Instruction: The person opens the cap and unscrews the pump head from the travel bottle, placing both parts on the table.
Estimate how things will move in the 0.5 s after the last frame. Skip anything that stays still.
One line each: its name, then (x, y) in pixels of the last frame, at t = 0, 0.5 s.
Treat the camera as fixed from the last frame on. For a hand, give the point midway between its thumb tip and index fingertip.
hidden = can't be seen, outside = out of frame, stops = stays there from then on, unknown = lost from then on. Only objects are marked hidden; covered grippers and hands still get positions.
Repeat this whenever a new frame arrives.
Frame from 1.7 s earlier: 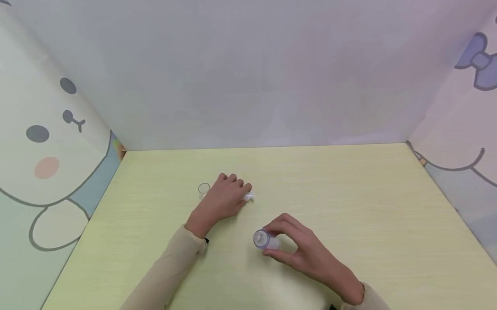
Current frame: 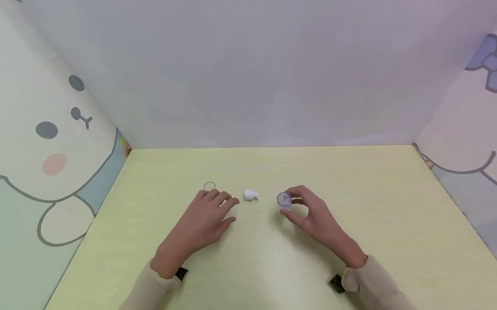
small clear travel bottle: (284, 202) (290, 190)
left hand: (234, 214) (226, 227)
right hand: (284, 208) (289, 196)

